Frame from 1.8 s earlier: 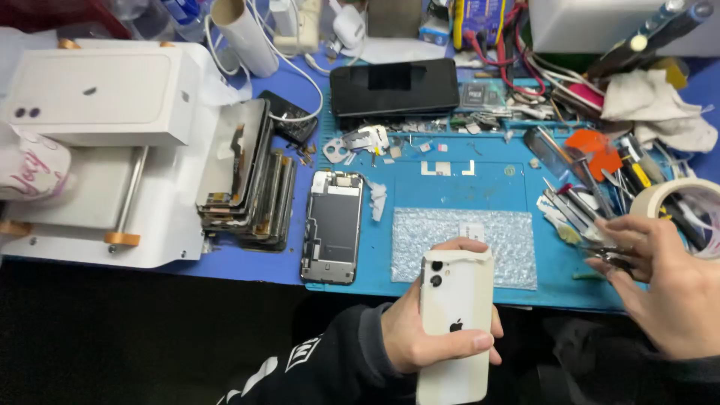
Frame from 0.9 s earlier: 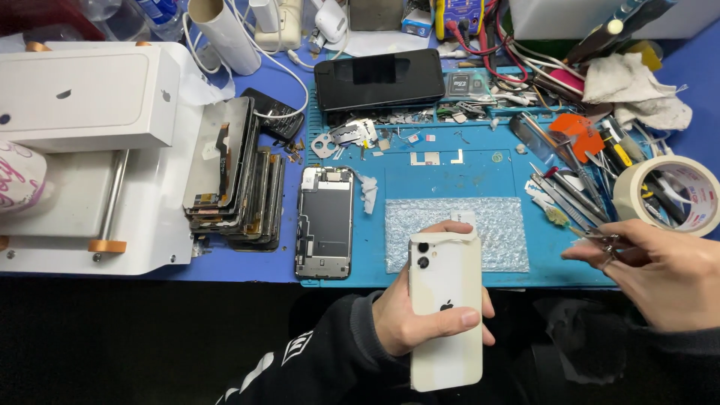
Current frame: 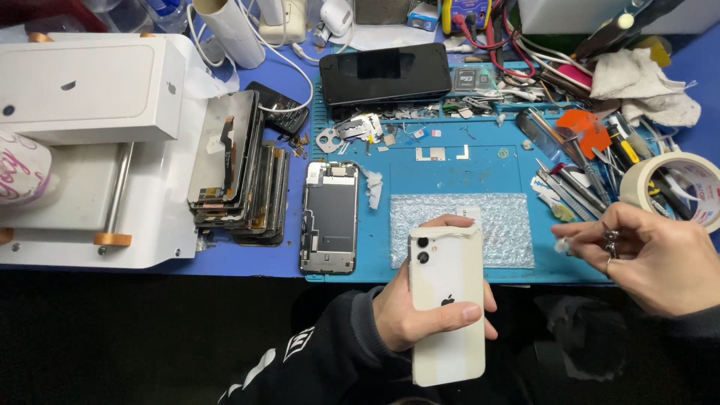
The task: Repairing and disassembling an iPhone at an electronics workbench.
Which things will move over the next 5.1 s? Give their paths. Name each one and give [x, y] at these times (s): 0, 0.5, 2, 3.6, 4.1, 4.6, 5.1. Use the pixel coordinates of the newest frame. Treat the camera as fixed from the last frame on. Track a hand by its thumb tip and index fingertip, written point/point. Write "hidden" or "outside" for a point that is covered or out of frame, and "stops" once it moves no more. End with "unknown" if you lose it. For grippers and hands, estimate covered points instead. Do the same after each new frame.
white iPhone with masking tape: [448, 303] [450, 304] [485, 299] [456, 323] [460, 320] [442, 301] [442, 270]
small metal scissors: [608, 242] [630, 243] [691, 399] hidden hidden hidden outside
left hand: [470, 310]/[468, 219] [473, 311]/[470, 218] [508, 312]/[482, 231] [480, 349]/[491, 271] [483, 342]/[494, 264] [476, 315]/[464, 228] [485, 300]/[453, 208]
right hand: [579, 244]/[591, 245] [588, 245]/[600, 237] [676, 393]/outside unknown

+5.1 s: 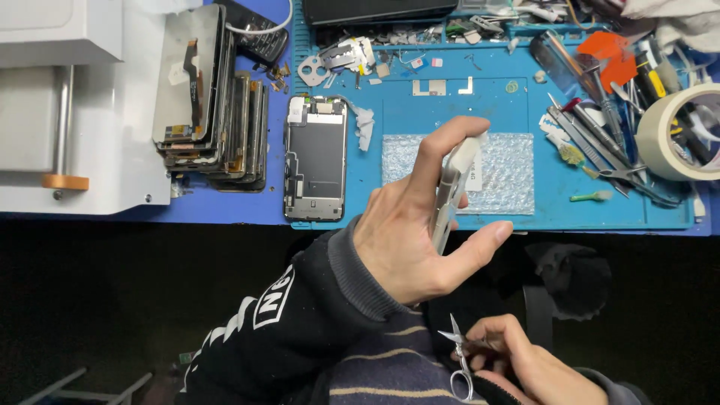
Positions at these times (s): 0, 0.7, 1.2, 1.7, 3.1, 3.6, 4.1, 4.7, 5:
white iPhone with masking tape: [452, 202] [436, 234] [438, 253] [444, 249] [507, 175] [513, 181] [512, 181] [481, 180] [502, 261]
small metal scissors: [460, 354] [414, 385] [406, 338] hidden [533, 206] [541, 210] [543, 221] [607, 200] hidden
left hand: [500, 235]/[471, 127] [489, 238]/[452, 122] [485, 257]/[454, 140] [499, 257]/[473, 141] [506, 202]/[516, 108] [503, 208]/[528, 105] [511, 214]/[527, 111] [504, 204]/[486, 99] [530, 286]/[548, 159]
right hand: [478, 377]/[470, 338] [422, 375]/[414, 360] [418, 328]/[410, 312] [447, 343]/[421, 323] [523, 226]/[572, 193] [527, 237]/[576, 201] [549, 242]/[579, 215] [585, 206]/[606, 182] [565, 194]/[567, 164]

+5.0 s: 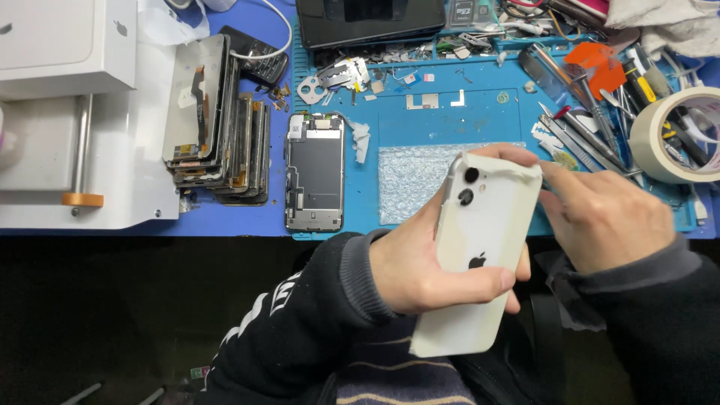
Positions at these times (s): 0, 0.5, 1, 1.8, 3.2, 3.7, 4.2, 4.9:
white iPhone with masking tape: [478, 254] [484, 286] [481, 286] [451, 279] [471, 274] [473, 313] [451, 325] [448, 329]
left hand: [503, 276]/[519, 158] [509, 311]/[543, 206] [507, 321]/[536, 204] [486, 305]/[507, 192] [506, 310]/[515, 204] [498, 337]/[526, 254] [405, 257]/[497, 324] [407, 261]/[489, 316]
right hand: [549, 195]/[550, 166] [524, 197]/[498, 172] [512, 202]/[503, 193] [599, 136]/[649, 165] unknown

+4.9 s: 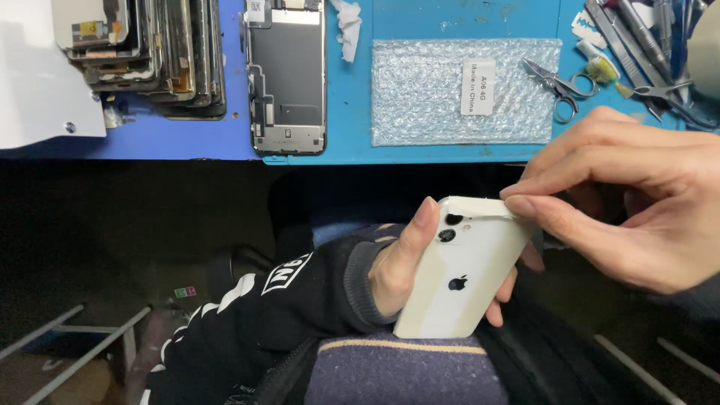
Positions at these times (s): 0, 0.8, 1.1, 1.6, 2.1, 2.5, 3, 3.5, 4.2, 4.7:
white iPhone with masking tape: [460, 273] [467, 281] [469, 282] [470, 286] [464, 285] [455, 291] [456, 285] [457, 282] stops
left hand: [415, 192]/[508, 257] [427, 205]/[515, 256] [432, 210]/[507, 275] [429, 212]/[513, 265] [428, 211]/[508, 267] [437, 226]/[505, 281] [424, 215]/[511, 257] [425, 209]/[506, 267] [428, 211]/[501, 280] [414, 220]/[514, 249]
right hand: [525, 200]/[519, 192] [515, 214]/[510, 202] [513, 212]/[504, 198] [504, 212]/[500, 201] [505, 216]/[499, 206] [489, 207]/[489, 194] [505, 214]/[504, 208] [500, 213]/[498, 206] [512, 210]/[512, 202] [593, 193]/[588, 193]

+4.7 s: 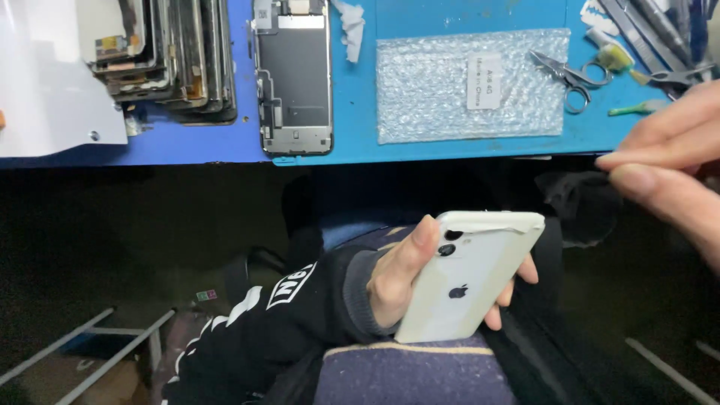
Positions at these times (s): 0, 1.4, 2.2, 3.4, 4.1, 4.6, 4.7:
left hand: [412, 223]/[517, 250] [418, 213]/[505, 261] [423, 216]/[507, 271] [420, 205]/[507, 268] [417, 191]/[509, 252] [407, 199]/[497, 261] [419, 196]/[505, 263]
right hand: [595, 192]/[589, 192] [498, 213]/[486, 200] [504, 216]/[490, 202] [499, 215]/[480, 195] [491, 206]/[475, 189] [508, 211]/[491, 192] [503, 208]/[485, 188]

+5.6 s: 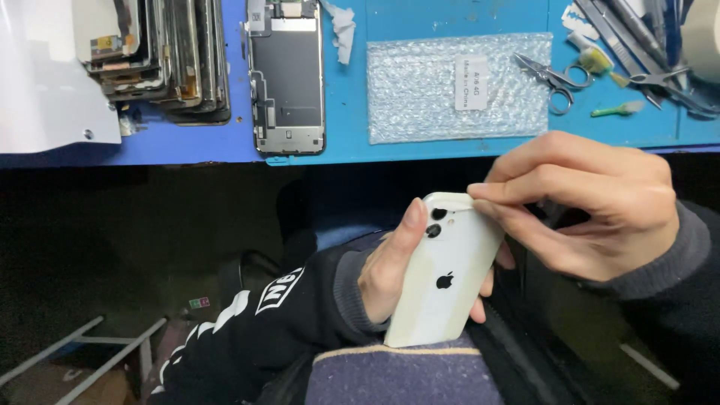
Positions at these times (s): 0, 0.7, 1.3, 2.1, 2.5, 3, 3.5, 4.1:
left hand: [414, 196]/[495, 260] [410, 198]/[500, 257] [399, 190]/[487, 249] [404, 191]/[493, 254] [405, 193]/[497, 252] [407, 195]/[493, 258] [411, 193]/[496, 258] [423, 198]/[501, 267]
right hand: [501, 207]/[490, 188] [499, 198]/[502, 185] [502, 194]/[512, 186] [499, 195]/[506, 186] [494, 201]/[491, 188] [492, 205]/[487, 190] [489, 206]/[480, 191] [480, 198]/[458, 184]

